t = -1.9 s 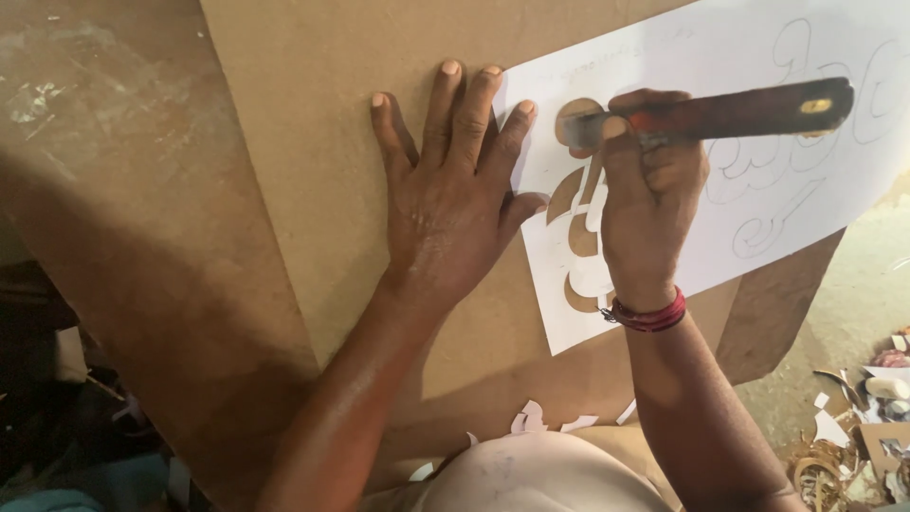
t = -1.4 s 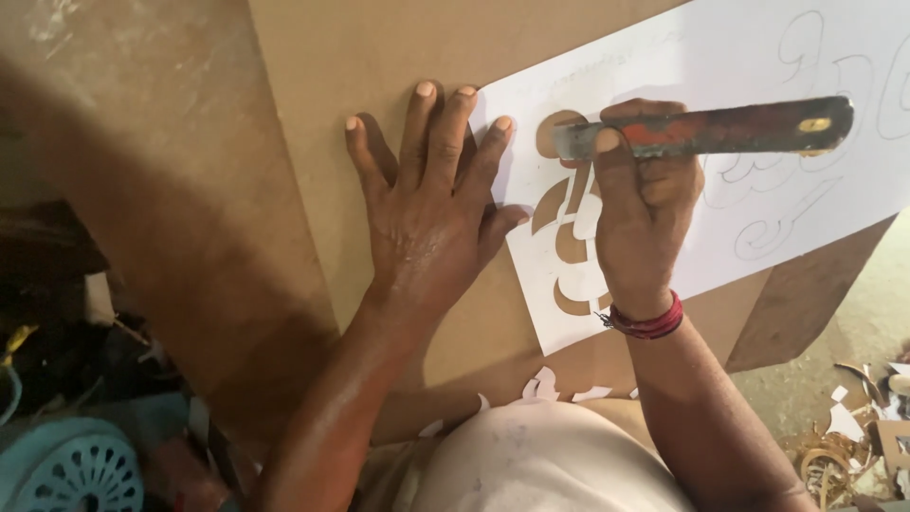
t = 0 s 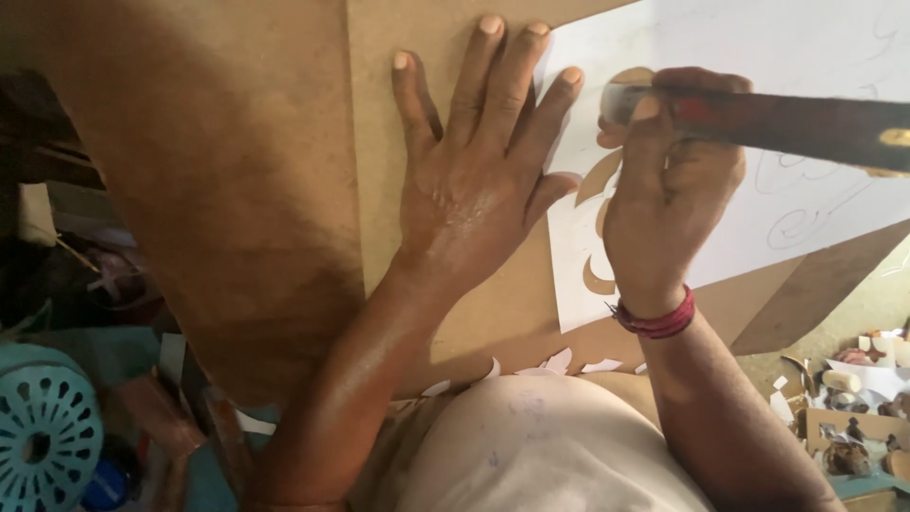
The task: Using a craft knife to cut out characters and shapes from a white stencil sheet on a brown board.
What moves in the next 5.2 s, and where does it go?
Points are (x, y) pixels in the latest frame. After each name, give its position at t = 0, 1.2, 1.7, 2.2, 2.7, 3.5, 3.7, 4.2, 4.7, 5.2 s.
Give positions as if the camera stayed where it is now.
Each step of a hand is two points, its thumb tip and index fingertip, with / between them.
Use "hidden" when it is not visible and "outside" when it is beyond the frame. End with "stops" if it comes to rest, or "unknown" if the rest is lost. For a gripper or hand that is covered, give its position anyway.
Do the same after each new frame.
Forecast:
red and black craft knife: (761, 121) (743, 126) (737, 128) (737, 127) (729, 124) (710, 146) (700, 150) (845, 130) (839, 140) (841, 144)
white stencil sheet: (789, 164) (789, 164) (789, 164) (789, 164) (789, 164) (789, 164) (789, 164) (789, 164) (789, 164) (856, 114)
left hand: (575, 187)/(572, 80) (572, 194)/(568, 87) (568, 195)/(563, 87) (564, 194)/(558, 89) (555, 196)/(548, 95) (547, 194)/(547, 86) (555, 190)/(548, 87) (557, 191)/(562, 84) (590, 207)/(583, 112) (590, 142)/(593, 25)
right hand: (650, 102)/(643, 101) (635, 108)/(627, 108) (629, 114)/(617, 126) (637, 129)/(620, 133) (629, 129)/(621, 129) (622, 139)/(618, 132) (615, 138)/(621, 140) (738, 122)/(743, 111) (742, 120)/(732, 98) (743, 120)/(743, 93)

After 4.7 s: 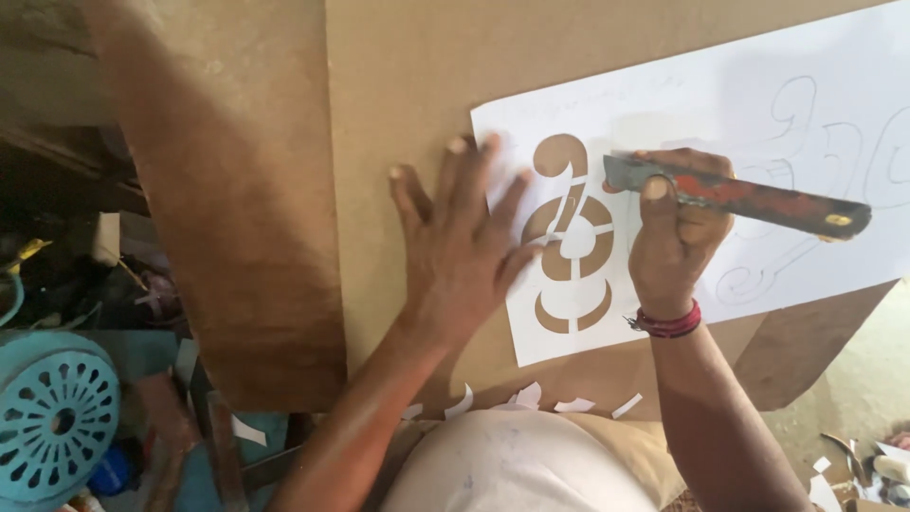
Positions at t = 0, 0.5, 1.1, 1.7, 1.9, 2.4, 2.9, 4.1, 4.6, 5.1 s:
red and black craft knife: (737, 196) (739, 200) (718, 203) (735, 153) (733, 147) (734, 163) (737, 216) (825, 222) (831, 197) (821, 203)
white stencil sheet: (761, 164) (767, 175) (747, 186) (757, 241) stops
left hand: (544, 247)/(525, 168) (543, 193)/(527, 104) (550, 184)/(541, 82) (557, 179)/(556, 84) (559, 177)/(558, 84) (561, 181)/(560, 93) (574, 206)/(554, 128) (684, 200)/(691, 122) (672, 198)/(685, 116) (682, 195)/(682, 118)
right hand: (653, 177)/(655, 160) (657, 177)/(659, 156) (641, 179)/(643, 158) (642, 138)/(638, 140) (640, 134)/(638, 133) (648, 142)/(647, 140) (658, 192)/(660, 183) (758, 195)/(751, 195) (759, 170)/(754, 169) (747, 175)/(745, 176)

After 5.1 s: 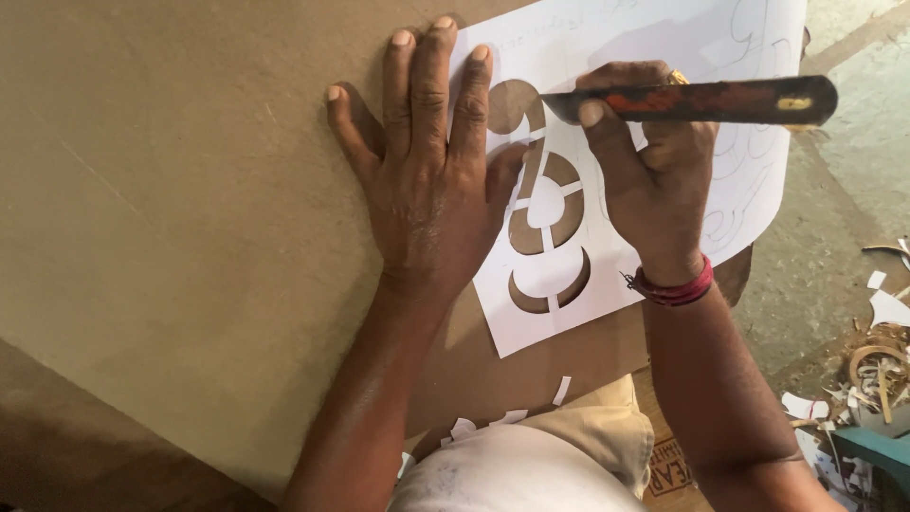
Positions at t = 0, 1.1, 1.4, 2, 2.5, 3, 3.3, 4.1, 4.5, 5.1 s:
red and black craft knife: (688, 102) (683, 117) (683, 118) (665, 132) (670, 134) (665, 127) (666, 120) (653, 138) (649, 137) (644, 124)
left hand: (530, 145)/(478, 53) (524, 146)/(467, 57) (520, 150)/(468, 62) (502, 138)/(461, 66) (475, 139)/(460, 72) (512, 151)/(458, 73) (507, 152)/(456, 77) (509, 151)/(464, 80) (504, 149)/(457, 81) (472, 148)/(454, 85)
right hand: (587, 99)/(587, 98) (577, 105)/(579, 102) (579, 106)/(579, 93) (572, 117)/(568, 115) (573, 126)/(569, 121) (568, 127)/(565, 123) (568, 123)/(573, 123) (560, 129)/(565, 118) (562, 134)/(573, 128) (567, 135)/(565, 128)

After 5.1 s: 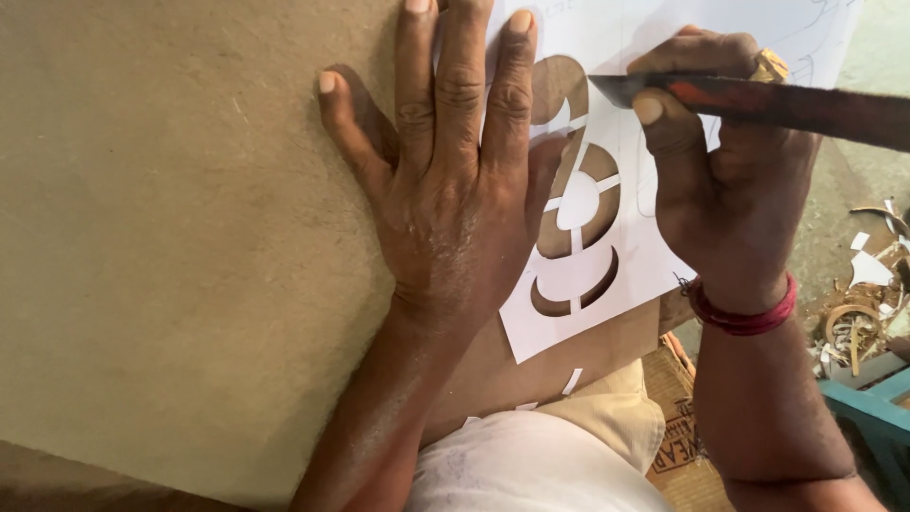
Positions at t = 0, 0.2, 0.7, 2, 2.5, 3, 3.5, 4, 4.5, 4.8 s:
red and black craft knife: (762, 102) (760, 107) (761, 108) (778, 128) (783, 144) (785, 177) (803, 225) (810, 230) (890, 260) outside
white stencil sheet: (708, 131) (708, 131) (708, 131) (708, 131) (708, 131) (708, 131) (708, 131) (708, 131) (715, 147) (729, 141)
left hand: (520, 108)/(512, 23) (510, 107)/(507, 24) (546, 117)/(502, 16) (560, 127)/(517, 12) (567, 128)/(520, 14) (574, 142)/(536, 16) (546, 147)/(555, 52) (573, 194)/(564, 42) (567, 177)/(541, 45) (541, 195)/(521, 64)
right hand: (651, 106)/(652, 96) (650, 108)/(651, 95) (651, 112)/(649, 99) (647, 116)/(660, 94) (646, 125)/(652, 110) (665, 141)/(672, 128) (702, 196)/(704, 172) (716, 202)/(729, 178) (865, 223)/(848, 211) outside/(906, 207)

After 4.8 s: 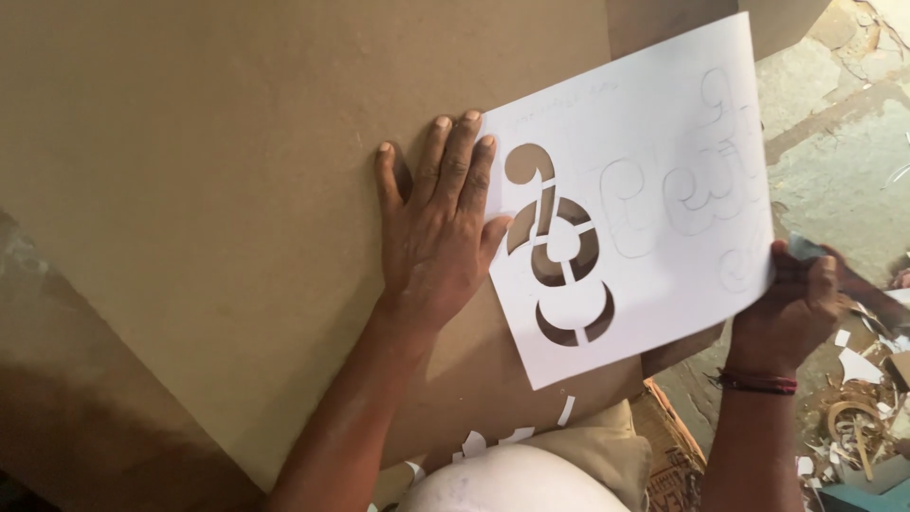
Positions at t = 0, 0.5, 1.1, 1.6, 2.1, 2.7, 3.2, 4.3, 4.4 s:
red and black craft knife: (856, 289) (857, 253) (805, 250) (737, 181) (690, 241) (570, 56) (497, 213) (510, 167) (489, 103)
white stencil sheet: (654, 196) (675, 185) (657, 138) (545, 87) (557, 112) (315, 136) (253, 154) (268, 183) (269, 177)
left hand: (509, 225)/(486, 139) (513, 192)/(489, 108) (447, 152)/(416, 109) (372, 252)/(323, 169) (355, 269)/(315, 218) (333, 323)/(267, 288) (342, 317)/(240, 281) (344, 359)/(250, 312) (314, 403)/(221, 361)
right hand: (830, 262)/(815, 248) (857, 257)/(852, 238) (739, 238)/(741, 233) (661, 182)/(667, 174) (626, 252)/(633, 231) (507, 86)/(514, 58) (421, 220)/(439, 191) (459, 211)/(474, 167) (457, 159)/(491, 88)

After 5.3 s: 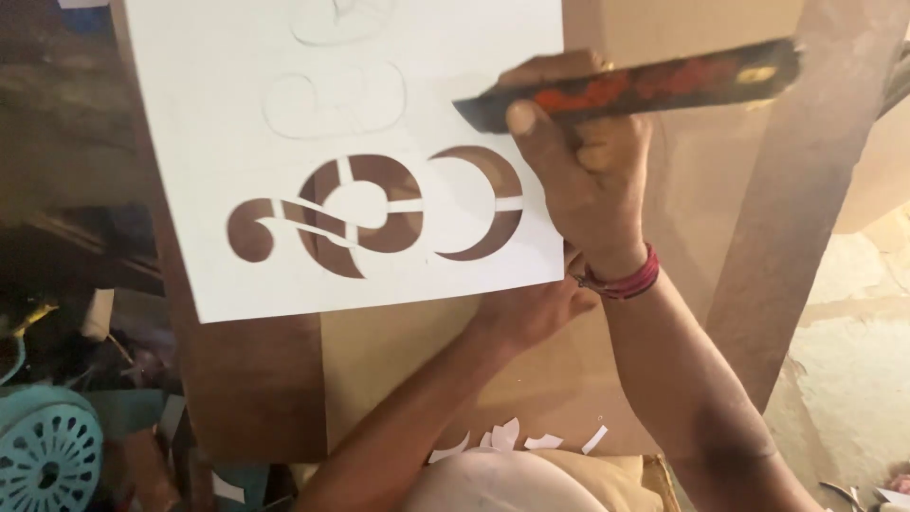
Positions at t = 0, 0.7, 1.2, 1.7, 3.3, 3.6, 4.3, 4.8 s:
red and black craft knife: (631, 88) (621, 142) (627, 150) (601, 151) hidden (525, 41) (595, 188) (602, 237)
white stencil sheet: (355, 121) (413, 142) (425, 144) (392, 89) hidden (313, 95) (407, 125) (431, 139)
left hand: (595, 307)/(579, 269) (347, 324)/(306, 287) (329, 315)/(323, 291) (360, 341)/(299, 302) (472, 177)/(407, 90) (512, 334)/(489, 266) (412, 243)/(367, 188) (413, 226)/(348, 163)
right hand: (514, 109)/(512, 100) (547, 145)/(546, 139) (556, 154)/(562, 138) (540, 157)/(538, 137) unknown

